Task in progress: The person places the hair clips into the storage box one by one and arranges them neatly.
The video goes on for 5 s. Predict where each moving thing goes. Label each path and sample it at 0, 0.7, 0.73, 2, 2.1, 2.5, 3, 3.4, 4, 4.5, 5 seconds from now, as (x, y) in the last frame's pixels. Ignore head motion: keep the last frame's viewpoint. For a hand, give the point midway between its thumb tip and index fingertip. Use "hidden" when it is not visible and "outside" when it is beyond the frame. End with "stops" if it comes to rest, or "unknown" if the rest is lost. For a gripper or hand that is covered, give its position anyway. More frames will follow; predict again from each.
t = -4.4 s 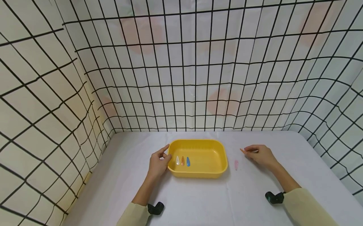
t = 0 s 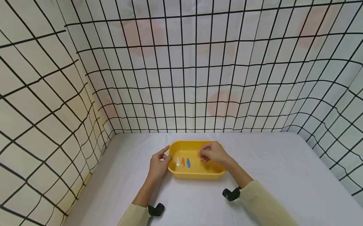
orange hair clip: (199, 154) (196, 159) (196, 158) (194, 162) stops
right hand: (201, 152) (198, 158) (198, 159) (197, 163) (197, 162) (197, 161) (202, 156) (209, 152) (228, 153) (239, 158) (242, 163)

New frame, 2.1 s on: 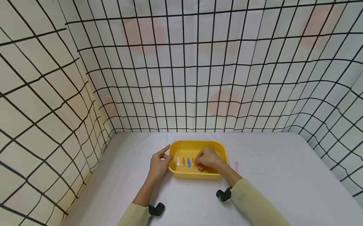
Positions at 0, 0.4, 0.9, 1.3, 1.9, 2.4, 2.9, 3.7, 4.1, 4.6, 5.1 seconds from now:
right hand: (198, 162) (198, 161) (203, 156) (210, 152) (228, 153) (240, 158) (243, 163) (238, 164) stops

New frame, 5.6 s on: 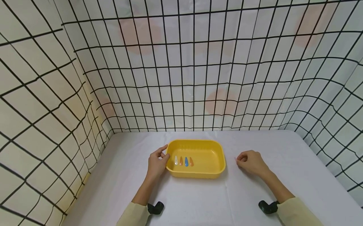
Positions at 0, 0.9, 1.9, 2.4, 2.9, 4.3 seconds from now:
pink hair clip: (236, 159) (234, 153) (219, 149) (210, 149) (204, 151) (197, 162)
right hand: (239, 161) (236, 153) (221, 148) (212, 148) (206, 149) (199, 159)

